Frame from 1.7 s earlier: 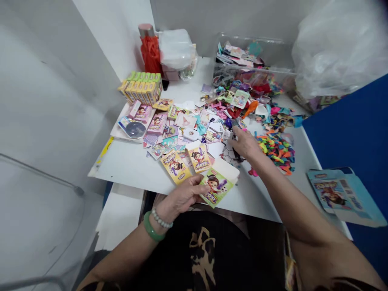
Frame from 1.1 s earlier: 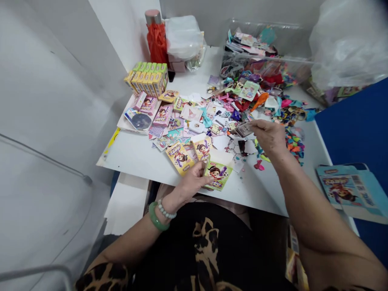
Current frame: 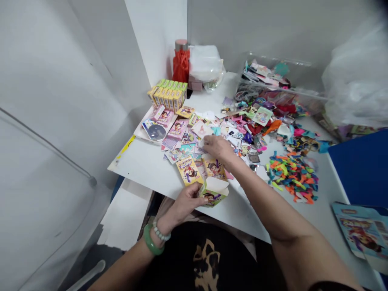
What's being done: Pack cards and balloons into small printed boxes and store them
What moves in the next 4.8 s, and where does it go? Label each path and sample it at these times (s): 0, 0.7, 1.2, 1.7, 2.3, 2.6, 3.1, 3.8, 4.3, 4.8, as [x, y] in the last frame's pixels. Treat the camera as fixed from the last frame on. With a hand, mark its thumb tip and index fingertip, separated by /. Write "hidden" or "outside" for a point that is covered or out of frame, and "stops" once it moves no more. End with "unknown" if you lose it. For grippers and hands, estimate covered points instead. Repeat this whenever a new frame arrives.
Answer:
small green printed box: [213, 194] [213, 183] [230, 198] [243, 217] [227, 205] [217, 190] [233, 202] [241, 195] [241, 172] [238, 173]
pale pink card packet: [202, 129] [202, 124] [257, 175] [251, 207] hidden hidden hidden hidden hidden hidden
left hand: [211, 200]/[209, 190] [211, 191]/[208, 184] [232, 205]/[228, 192] [245, 225]/[240, 214] [229, 210]/[226, 198] [220, 194]/[215, 184] [236, 208]/[229, 197] [246, 203]/[242, 196] [243, 177]/[238, 169] [239, 177]/[234, 172]

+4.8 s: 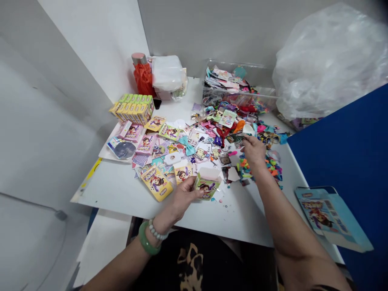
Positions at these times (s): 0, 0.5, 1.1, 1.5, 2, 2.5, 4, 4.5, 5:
small green printed box: [207, 185] [211, 199] [216, 207] [215, 216] [212, 221] [210, 237] [201, 249] [204, 254] hidden
dark picture card: [239, 138] [241, 159] [221, 200] hidden hidden hidden hidden hidden hidden
left hand: [208, 190]/[204, 184] [214, 204]/[209, 194] [216, 217]/[214, 203] [215, 225]/[214, 211] [212, 228]/[213, 210] [207, 240]/[209, 224] [203, 242]/[209, 238] [210, 245]/[216, 244] [199, 191]/[195, 174]
right hand: [242, 141]/[236, 142] [247, 162]/[246, 165] [223, 197]/[218, 197] [226, 205]/[218, 204] [223, 215]/[214, 218] [219, 227]/[218, 226] [212, 244]/[201, 237] [214, 248]/[206, 247] unknown

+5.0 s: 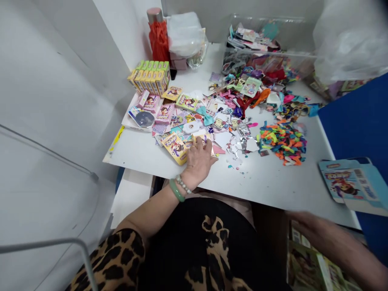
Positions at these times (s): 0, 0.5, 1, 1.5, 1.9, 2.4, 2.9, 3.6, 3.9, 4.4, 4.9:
small yellow printed box: [202, 143] [205, 156] [218, 161] [204, 143] [211, 147] [215, 148] [211, 184] [218, 205] [220, 207] [228, 208] [230, 208]
left hand: [214, 157]/[210, 141] [211, 166]/[202, 159] [216, 175]/[215, 155] [199, 141]/[208, 143] [207, 151]/[212, 152] [202, 147]/[202, 139] [203, 163]/[210, 160] [213, 190]/[222, 189] [218, 191]/[223, 188] [229, 200]/[231, 189] [231, 201]/[233, 194]

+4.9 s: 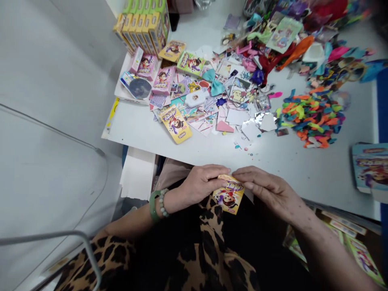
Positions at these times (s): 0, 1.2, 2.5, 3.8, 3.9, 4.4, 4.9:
small yellow printed box: [228, 194] [175, 142] [186, 133] [196, 148] [192, 141] [184, 128] [189, 138]
purple picture card: hidden hidden [203, 99] [198, 139] hidden hidden hidden
left hand: [231, 186]/[234, 178] [174, 146]/[181, 136] [187, 144]/[186, 140] [196, 157]/[196, 153] [191, 152]/[192, 146] [184, 137]/[185, 132] [187, 148]/[187, 142]
right hand: [241, 186]/[232, 187] [194, 105]/[195, 100] [214, 87]/[218, 90] [193, 147]/[197, 148] [193, 127]/[192, 127] [214, 103]/[213, 99] [228, 142]/[224, 145]

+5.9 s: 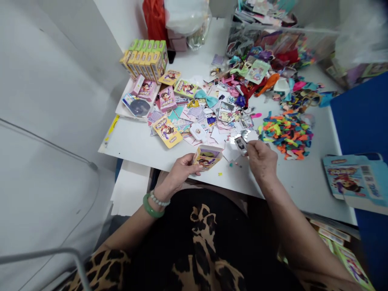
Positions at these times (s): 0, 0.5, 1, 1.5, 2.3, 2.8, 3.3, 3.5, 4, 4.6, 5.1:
small yellow printed box: [207, 158] [211, 155] [214, 176] [211, 160] [213, 146] [208, 145] [215, 148] [217, 148] [227, 149] [228, 154] [233, 159]
small shiny card: [241, 145] [245, 137] hidden hidden hidden hidden hidden hidden hidden hidden hidden
small grey picture card: hidden hidden hidden hidden [251, 123] [237, 136] [221, 137] hidden hidden hidden hidden
left hand: [205, 167]/[202, 162] [211, 162]/[207, 159] [215, 187]/[213, 179] [210, 170]/[208, 165] [213, 152]/[211, 149] [209, 153]/[206, 148] [217, 157]/[212, 152] [218, 156]/[213, 153] [227, 155]/[222, 150] [230, 161]/[225, 155] [233, 165]/[228, 159]
right hand: [246, 146]/[243, 148] [253, 140]/[255, 143] [230, 174]/[212, 169] [232, 145]/[223, 145] [257, 123]/[253, 119] [243, 125]/[240, 126] [231, 144]/[222, 144] [239, 145]/[226, 134] [259, 157]/[253, 153] [275, 171]/[271, 165] [275, 163]/[267, 163]

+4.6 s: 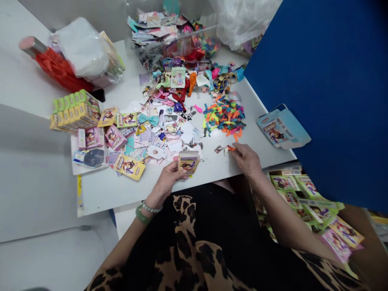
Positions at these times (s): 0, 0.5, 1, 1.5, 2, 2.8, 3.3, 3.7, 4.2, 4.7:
small yellow printed box: [188, 164] [193, 166] [190, 165] [186, 168] [193, 187] [192, 192] [191, 194] [188, 189] [266, 188] hidden
left hand: [189, 171]/[188, 165] [193, 173]/[192, 167] [195, 175]/[192, 168] [192, 178]/[189, 171] [189, 187]/[199, 183] [191, 180]/[194, 181] [193, 185]/[197, 189] [186, 183]/[188, 181] [199, 164]/[196, 155] [183, 177]/[187, 173]
right hand: [233, 153]/[230, 149] [229, 147]/[225, 149] [201, 162]/[191, 162] [196, 166]/[189, 169] [195, 179]/[195, 179] [196, 182]/[195, 183] [197, 186]/[194, 188] [191, 183]/[185, 181] [263, 180]/[261, 180] [243, 157]/[239, 155]

